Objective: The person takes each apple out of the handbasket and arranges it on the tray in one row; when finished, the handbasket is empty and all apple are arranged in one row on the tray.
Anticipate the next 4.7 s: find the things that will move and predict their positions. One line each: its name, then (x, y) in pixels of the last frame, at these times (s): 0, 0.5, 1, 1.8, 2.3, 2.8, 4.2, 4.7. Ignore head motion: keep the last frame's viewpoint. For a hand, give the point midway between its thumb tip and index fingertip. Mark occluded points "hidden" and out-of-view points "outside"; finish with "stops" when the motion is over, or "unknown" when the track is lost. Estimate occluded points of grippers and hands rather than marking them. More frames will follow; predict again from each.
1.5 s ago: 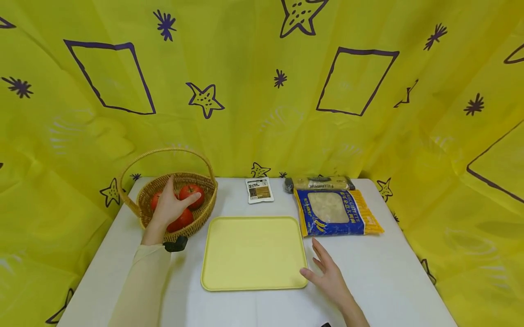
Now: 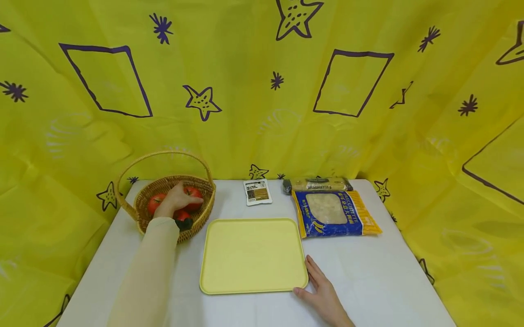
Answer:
red apple: (192, 198) (191, 198) (189, 194) (201, 189) (230, 204) (255, 226) (284, 246) (286, 247)
left hand: (194, 190) (196, 198) (195, 190) (207, 185) (238, 201) (265, 223) (292, 244) (295, 245)

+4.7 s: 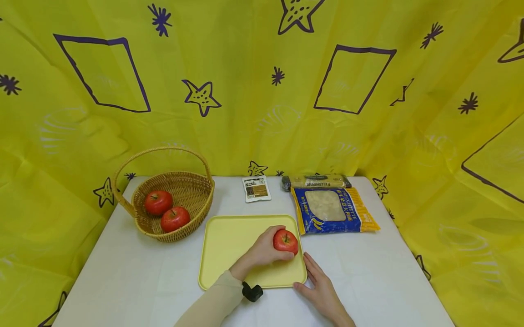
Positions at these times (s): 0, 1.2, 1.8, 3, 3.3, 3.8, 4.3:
left hand: (294, 241) (286, 234) (228, 203) (160, 183) (164, 186) (164, 188) (163, 192)

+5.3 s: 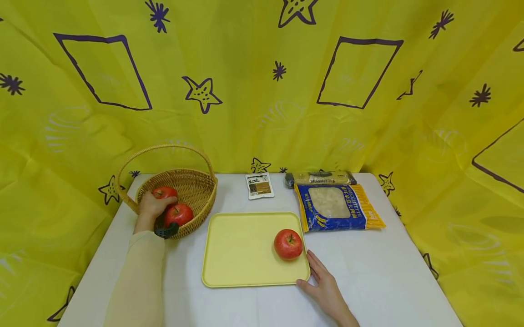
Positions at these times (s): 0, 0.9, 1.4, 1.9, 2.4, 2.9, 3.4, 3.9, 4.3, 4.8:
red apple: (164, 198) (179, 186) (214, 196) (245, 220) (255, 236) (256, 241) stops
left hand: (167, 195) (183, 180) (220, 192) (253, 216) (261, 232) (263, 238) (264, 242) (262, 239) (249, 226) (232, 212)

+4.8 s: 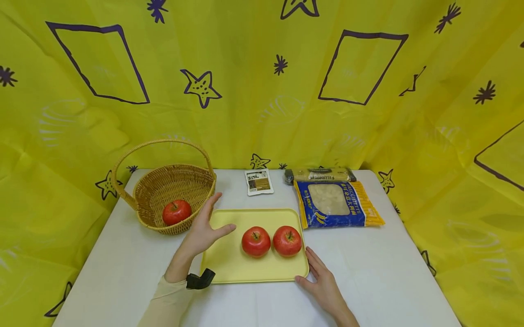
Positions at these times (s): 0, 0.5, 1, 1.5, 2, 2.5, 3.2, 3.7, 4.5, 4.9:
red apple: (177, 213) (177, 213) (177, 213) (177, 213) (177, 212) (178, 212) (178, 211) (178, 202) (206, 212) (217, 227)
left hand: (231, 209) (204, 200) (178, 188) (175, 190) (180, 200) (181, 203) (182, 208) (183, 199) (213, 210) (224, 224)

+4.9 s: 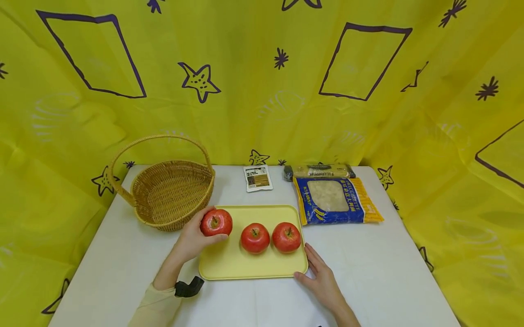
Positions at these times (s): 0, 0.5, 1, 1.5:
red apple: (216, 224) (218, 235) (222, 238) (224, 238)
left hand: (223, 221) (226, 233) (230, 236) (230, 234)

